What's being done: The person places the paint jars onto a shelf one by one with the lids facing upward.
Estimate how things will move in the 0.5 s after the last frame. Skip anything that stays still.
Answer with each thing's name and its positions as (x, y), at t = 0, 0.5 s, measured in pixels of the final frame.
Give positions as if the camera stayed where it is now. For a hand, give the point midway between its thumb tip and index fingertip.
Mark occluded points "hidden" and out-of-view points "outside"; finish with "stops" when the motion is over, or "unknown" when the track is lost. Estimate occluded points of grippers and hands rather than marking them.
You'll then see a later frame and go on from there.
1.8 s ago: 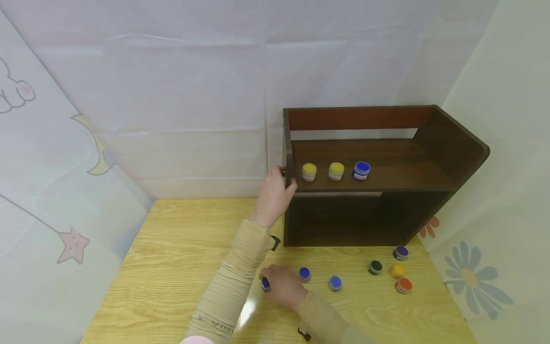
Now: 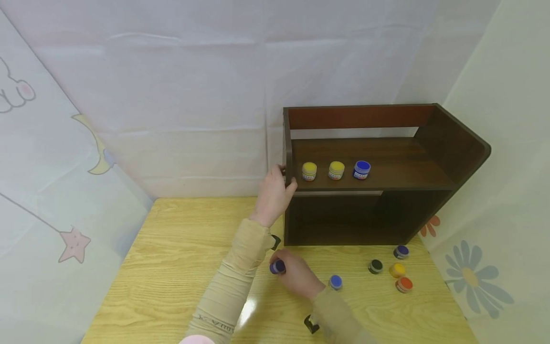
blue paint jar: (278, 268) (286, 253)
right hand: (281, 271) (287, 257)

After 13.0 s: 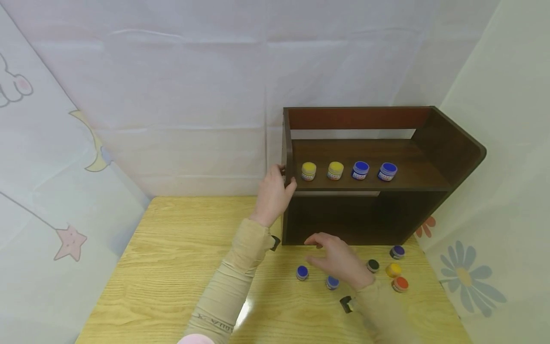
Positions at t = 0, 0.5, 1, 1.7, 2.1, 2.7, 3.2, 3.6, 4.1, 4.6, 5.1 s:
blue paint jar: (302, 273) (302, 273) (302, 273) (302, 272) (301, 272) (301, 272) (303, 260) (306, 254) (311, 250) (316, 244) (321, 237)
right hand: (311, 253) (308, 260) (304, 270) (304, 276) (303, 275) (304, 276) (304, 261) (306, 255) (310, 251) (316, 244) (321, 237)

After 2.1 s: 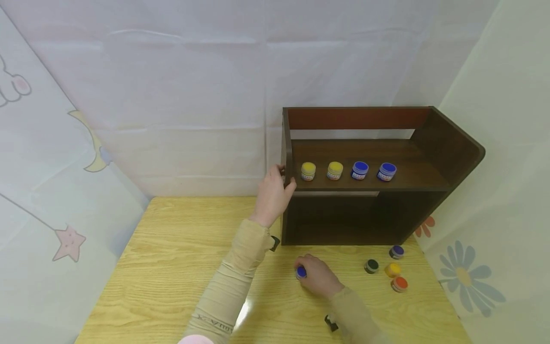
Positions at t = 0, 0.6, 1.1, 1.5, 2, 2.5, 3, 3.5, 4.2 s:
blue paint jar: (301, 272) (301, 273) (302, 260) (306, 254) (311, 250) (316, 244) (321, 237) (322, 235) (328, 229)
right hand: (302, 275) (303, 276) (304, 261) (306, 255) (309, 251) (316, 244) (321, 237) (323, 235) (329, 226)

